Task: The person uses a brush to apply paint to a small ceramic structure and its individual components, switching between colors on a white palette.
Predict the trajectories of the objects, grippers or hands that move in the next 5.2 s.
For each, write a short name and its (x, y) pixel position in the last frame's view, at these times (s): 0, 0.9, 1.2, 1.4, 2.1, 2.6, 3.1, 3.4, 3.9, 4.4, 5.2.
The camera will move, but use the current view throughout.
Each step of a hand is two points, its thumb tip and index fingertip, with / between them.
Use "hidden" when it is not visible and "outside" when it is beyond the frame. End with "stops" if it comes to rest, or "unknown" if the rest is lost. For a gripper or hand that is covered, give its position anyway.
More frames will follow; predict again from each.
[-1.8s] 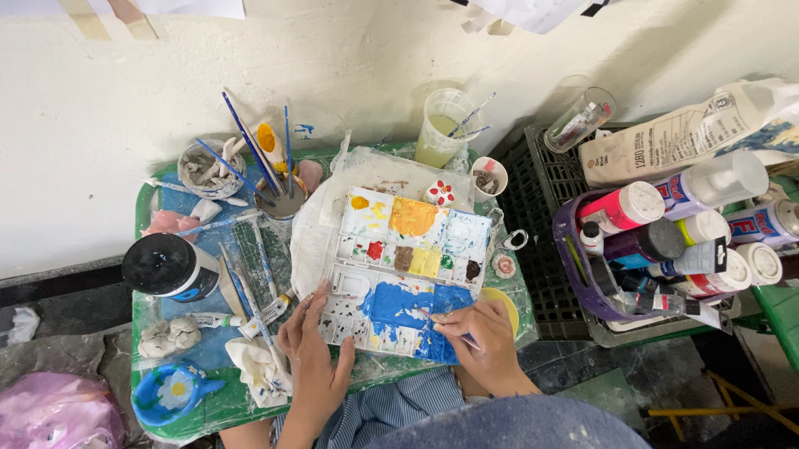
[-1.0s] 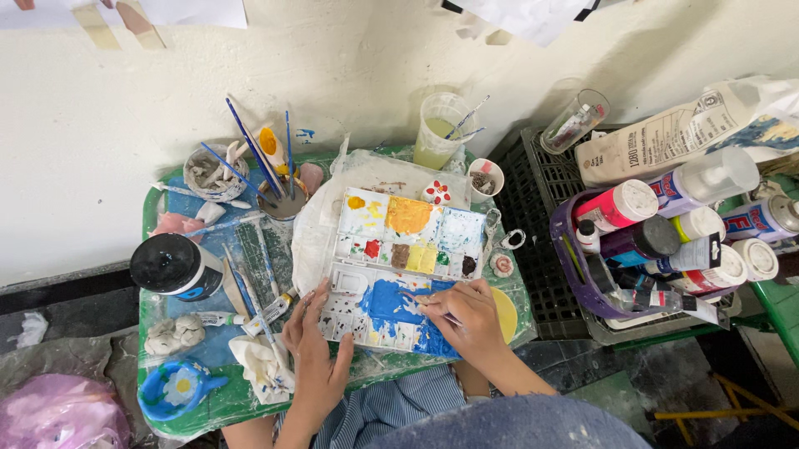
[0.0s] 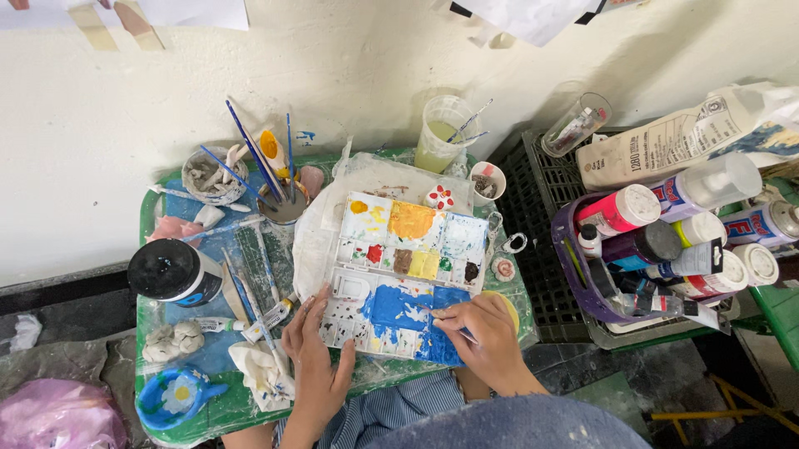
thin pink-handled tool: (454, 328) (462, 312) (444, 325) (439, 316) (437, 291) (435, 293) (434, 291) (441, 287) (402, 280) (394, 278) (391, 270)
left hand: (349, 345)/(321, 298) (347, 342)/(319, 297) (347, 343)/(321, 297) (347, 343)/(320, 297) (349, 342)/(320, 298) (351, 342)/(322, 299) (360, 346)/(320, 298) (355, 343)/(327, 303) (357, 344)/(355, 310) (355, 341)/(347, 308) (363, 355)/(337, 298)
right hand: (438, 325)/(451, 328) (451, 317)/(467, 310) (429, 324)/(439, 323) (425, 316)/(438, 316) (426, 294)/(425, 291) (422, 295)/(424, 292) (418, 294)/(421, 291) (424, 289)/(424, 285) (389, 289)/(391, 287) (383, 289)/(386, 291) (381, 284)/(384, 280)

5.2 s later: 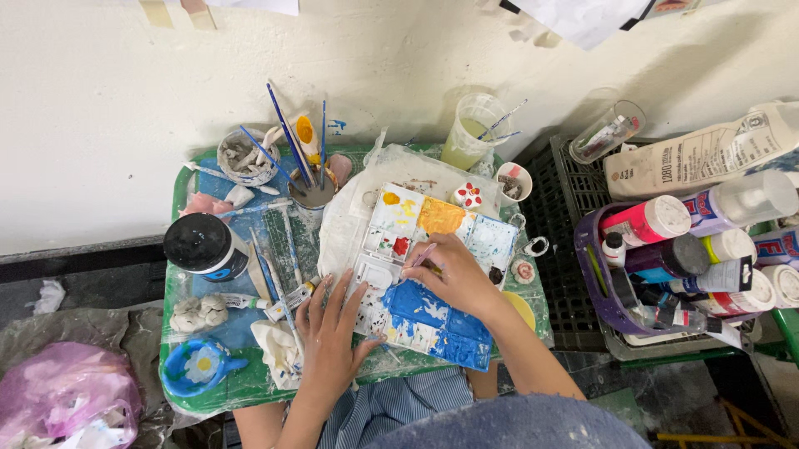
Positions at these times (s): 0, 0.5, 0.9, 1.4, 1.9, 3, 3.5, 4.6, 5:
thin pink-handled tool: (417, 262) (409, 271) (419, 272) (414, 274) (417, 277) (412, 276) (419, 277) (431, 276) (455, 291)
right hand: (406, 275)/(409, 271) (399, 284)/(402, 282) (408, 286)/(410, 279) (404, 283)/(403, 282) (407, 285)/(409, 285) (402, 287)/(402, 289) (406, 287)/(406, 287) (422, 281)/(424, 284) (438, 301)/(436, 300)

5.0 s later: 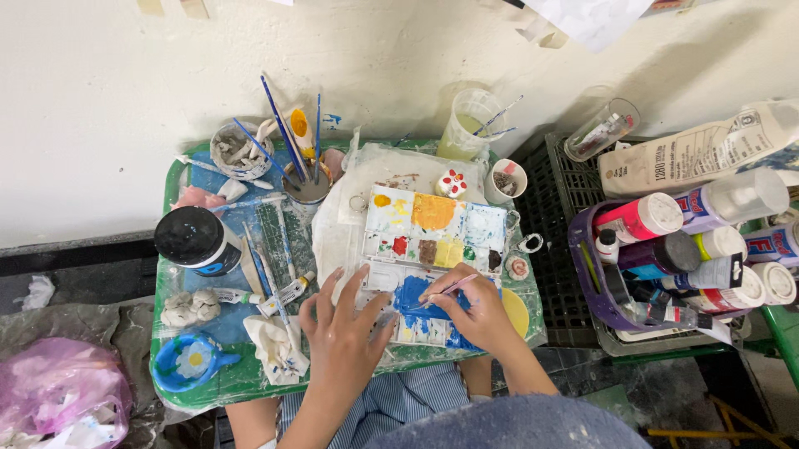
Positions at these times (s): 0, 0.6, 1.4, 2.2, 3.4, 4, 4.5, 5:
thin pink-handled tool: (449, 288) (448, 290) (453, 288) (499, 316) (525, 341) (505, 353) (520, 341) (506, 324)
left hand: (391, 321)/(383, 299) (383, 311)/(386, 298) (399, 313)/(396, 302) (388, 312)/(393, 299) (383, 354)/(379, 338) (427, 369)/(427, 339) (377, 340)/(365, 300) (435, 355)/(423, 309)
right hand: (433, 297)/(431, 297) (433, 296)/(434, 294) (439, 291)/(439, 289) (491, 311)/(489, 314) (507, 341)/(510, 331) (489, 355)/(491, 345) (497, 338)/(502, 329) (487, 322)/(491, 313)

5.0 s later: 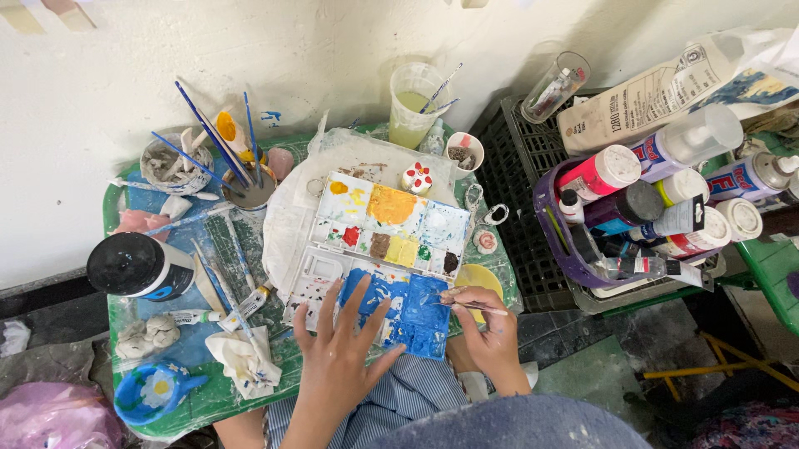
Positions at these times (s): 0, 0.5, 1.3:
left hand: (401, 349)/(384, 304) (388, 302)/(398, 295) (388, 293)/(389, 283)

